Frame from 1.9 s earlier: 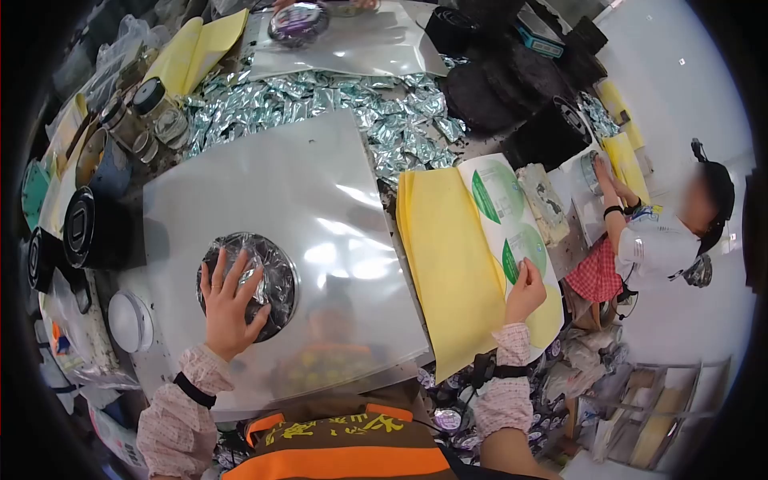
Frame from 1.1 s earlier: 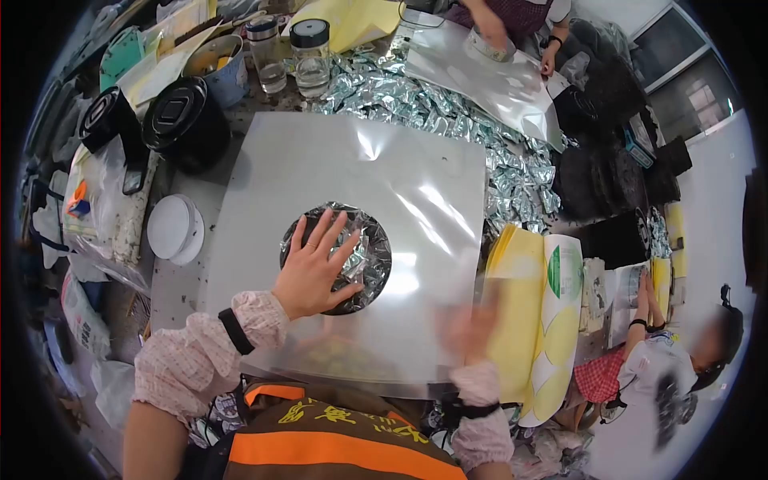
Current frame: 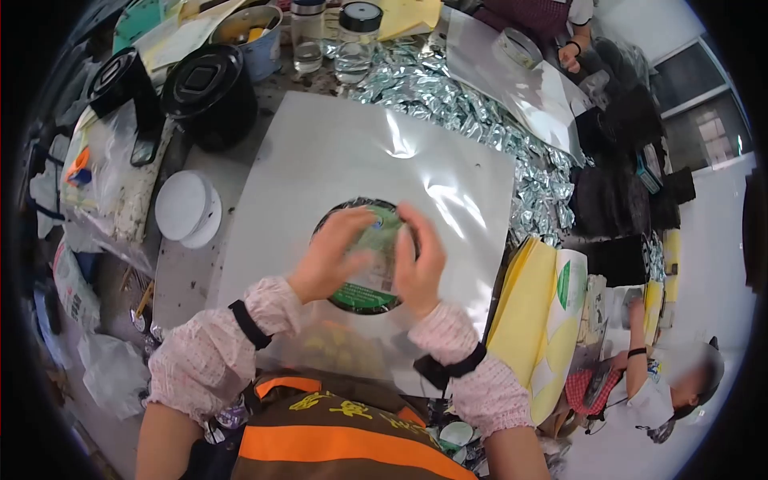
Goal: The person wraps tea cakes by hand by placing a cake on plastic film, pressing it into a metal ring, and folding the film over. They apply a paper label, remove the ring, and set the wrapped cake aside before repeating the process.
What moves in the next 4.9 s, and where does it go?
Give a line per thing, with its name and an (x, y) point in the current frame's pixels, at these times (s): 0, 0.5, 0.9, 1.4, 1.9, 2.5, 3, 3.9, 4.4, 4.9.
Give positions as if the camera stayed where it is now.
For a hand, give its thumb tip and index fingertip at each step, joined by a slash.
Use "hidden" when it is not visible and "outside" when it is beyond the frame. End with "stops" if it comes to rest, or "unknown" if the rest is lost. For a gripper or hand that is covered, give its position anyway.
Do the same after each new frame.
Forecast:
film-wrapped tea cake: (365, 256) (371, 275) (367, 259) (194, 415) hidden hidden hidden hidden hidden hidden
round green label: (370, 258) (374, 267) (368, 258) (195, 414) hidden hidden hidden hidden hidden hidden
metal ring: (365, 258) (356, 294) (381, 301) (371, 304) (273, 353) (373, 238) (373, 238) (373, 238) (373, 238) hidden
clear plastic film sheet: hidden hidden hidden (336, 251) (365, 229) (372, 235) stops
white paper disc: hidden hidden hidden hidden hidden (183, 200) (183, 203) (184, 202) (383, 229) hidden
dark round tea cake: hidden hidden hidden hidden hidden hidden hidden (565, 172) (524, 183) (382, 236)
left hand: (373, 256)/(375, 222) (382, 309)/(388, 278) (326, 244)/(325, 222) (201, 344)/(201, 337) (241, 283)/(244, 287) (193, 221)/(191, 208) (190, 221)/(188, 220) (189, 226)/(188, 220) (374, 272)/(381, 262) (219, 168)/(218, 159)
right hand: (396, 235)/(404, 209) (405, 294)/(394, 285) (436, 294)/(439, 273) (410, 319)/(423, 288) (329, 387)/(331, 371) (441, 397)/(438, 378) (595, 233)/(586, 237) (568, 208)/(565, 203) (551, 218)/(553, 212) (429, 245)/(442, 227)

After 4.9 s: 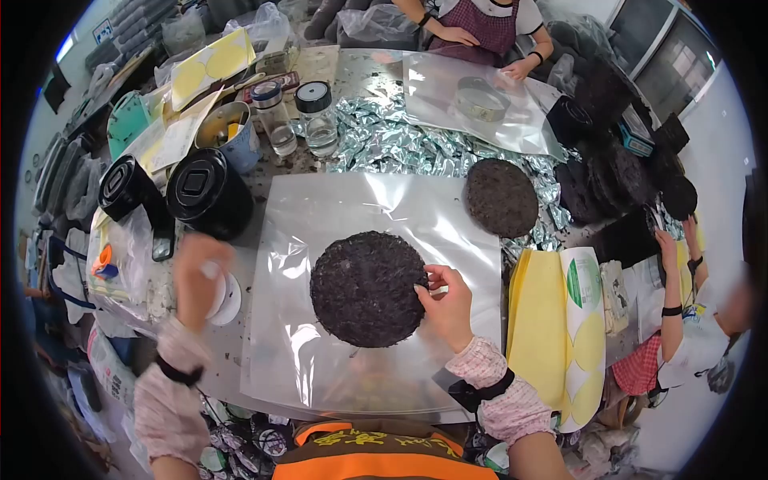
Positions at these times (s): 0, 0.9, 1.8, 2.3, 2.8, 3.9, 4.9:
dark round tea cake: (502, 198) (518, 193) (377, 281) (378, 288) stops
black round plastic tray: (197, 182) (331, 248) hidden hidden hidden hidden hidden
bunch of yellow label sheets: (576, 336) (576, 336) (576, 336) (573, 327) (564, 333) (548, 339) (555, 345)
left hand: (226, 259)/(223, 253) (305, 312)/(313, 304) (310, 241)/(322, 222) (351, 285)/(358, 266) (558, 329)/(544, 326) (548, 332)/(549, 327) (560, 334)/(557, 326)
right hand: (418, 287)/(427, 268) (544, 217)/(547, 212) (423, 268)/(428, 250) (606, 353)/(604, 361) (558, 395)/(565, 378) (553, 418)/(570, 395) (557, 355)/(566, 334)

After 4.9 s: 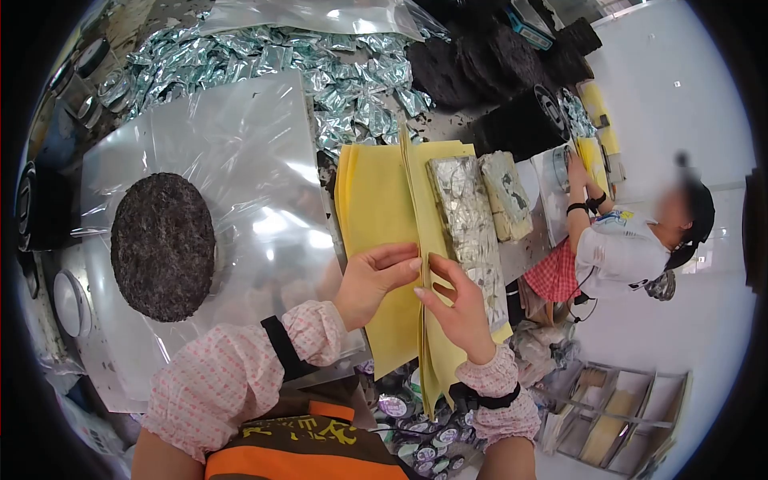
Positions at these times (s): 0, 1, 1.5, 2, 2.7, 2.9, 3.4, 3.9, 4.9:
bunch of yellow label sheets: (422, 270) (422, 266) (420, 267) (433, 266) (460, 237) (462, 242) (461, 255) (456, 268) (464, 243)
left hand: (415, 263)/(415, 247) (414, 263)/(412, 249) (415, 263)/(413, 249) (418, 257)/(423, 247) (360, 354)/(376, 337) (330, 340)/(350, 325) (404, 314)/(408, 304) (440, 213)/(405, 210) (439, 370)/(444, 346)
right hand: (418, 292)/(432, 257) (418, 291)/(428, 260) (424, 287)/(427, 260) (463, 276)/(458, 257) (468, 215)/(491, 200) (484, 216)/(502, 202) (472, 241)/(483, 233) (449, 231)/(465, 232) (436, 200)/(448, 191)

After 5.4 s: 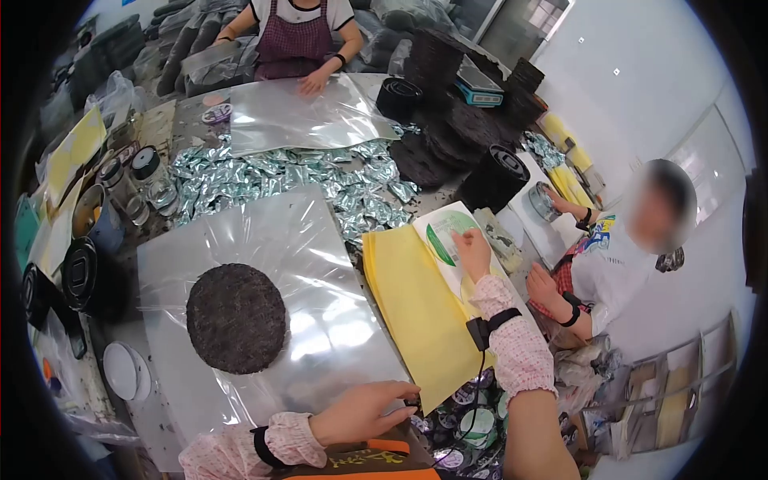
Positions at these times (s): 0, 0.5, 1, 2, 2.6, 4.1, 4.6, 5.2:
dark round tea cake: (236, 318) (236, 318) (236, 318) (288, 297) (238, 318) (244, 318) (240, 319) (235, 323)
round green label: (455, 238) (547, 225) (571, 242) hidden hidden hidden hidden hidden
left hand: (411, 413)/(419, 391) (303, 381)/(308, 357) (204, 361)/(206, 345) (210, 272)/(200, 244) (206, 330)/(188, 297) (240, 375)/(195, 330) (244, 344)/(232, 333) (245, 323)/(220, 295)
right hand: (452, 237)/(461, 235) (561, 240)/(561, 242) (587, 235)/(603, 227) (271, 294)/(259, 279) (225, 356)/(201, 305) (233, 354)/(211, 310) (261, 329)/(276, 283) (245, 257)/(238, 241)

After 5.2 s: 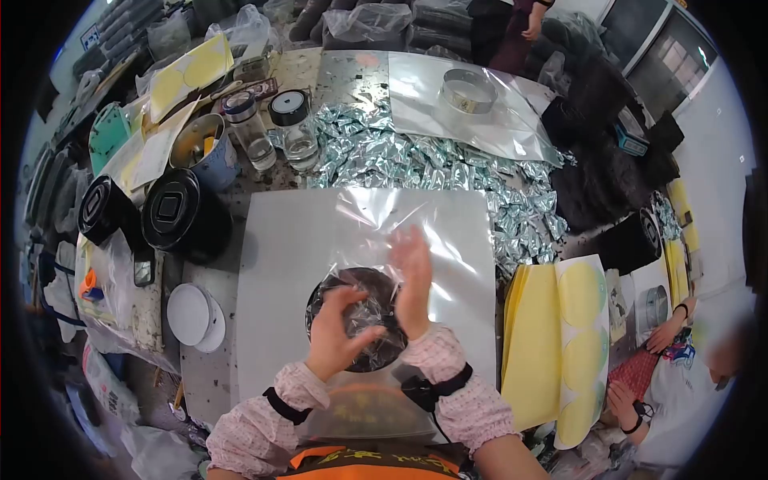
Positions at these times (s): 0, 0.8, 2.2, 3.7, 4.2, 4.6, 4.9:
clear plastic film sheet: (362, 300) (361, 319) (357, 319) (367, 321) (355, 320) stops
small foil packet: hidden (477, 274) (381, 316) hidden hidden hidden hidden
round green label: hidden hidden hidden (585, 412) (367, 334) (345, 322) (356, 314)
left hand: (379, 332)/(355, 290) (379, 340)/(369, 297) (377, 344)/(373, 296) (388, 346)/(385, 297) (386, 347)/(384, 306) (377, 341)/(374, 301) (336, 306)/(347, 280)
right hand: (404, 261)/(400, 240) (462, 267)/(462, 266) (368, 324)/(380, 305) (596, 422)/(602, 415) (377, 380)/(394, 324) (352, 330)/(364, 274) (334, 342)/(331, 296)

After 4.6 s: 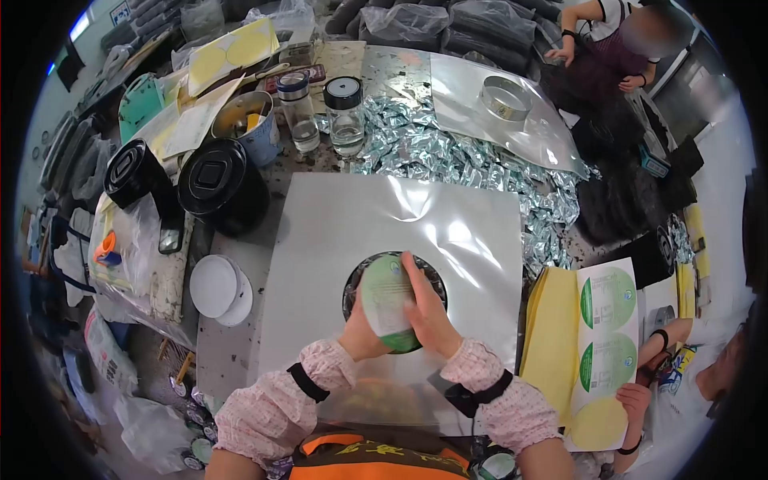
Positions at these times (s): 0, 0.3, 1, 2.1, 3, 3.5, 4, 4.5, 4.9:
metal ring: (395, 301) (395, 301) (414, 331) (384, 377) (388, 303) stops
clear plastic film sheet: (395, 300) (396, 297) (393, 318) hidden hidden hidden hidden hidden hidden
dark round tea cake: (395, 300) (396, 297) (393, 318) hidden hidden hidden hidden hidden hidden
round green label: (390, 300) (397, 295) (394, 320) hidden hidden hidden hidden hidden hidden
clear plastic film sheet: hidden (391, 293) (391, 293) (377, 302) (394, 293) (388, 298) stops
white paper disc: hidden (214, 286) (214, 286) (214, 286) (214, 286) (213, 280) (216, 278) (298, 271) (394, 306)
dark round tea cake: hidden hidden hidden hidden hidden hidden (589, 238) (521, 220) (525, 230)
left hand: (411, 324)/(412, 285) (380, 284)/(392, 261) (382, 340)/(378, 311) (272, 401)/(269, 396) (290, 403)/(280, 396) (224, 301)/(220, 296) (224, 303)/(220, 302) (291, 307)/(295, 298) (255, 228)/(244, 217)
right hand: (396, 309)/(407, 257) (368, 323)/(371, 277) (464, 312)/(465, 300) (406, 422)/(419, 411) (408, 405)/(408, 384) (587, 288)/(590, 281) (614, 222)/(610, 228) (553, 229)/(562, 221) (564, 244)/(572, 229)

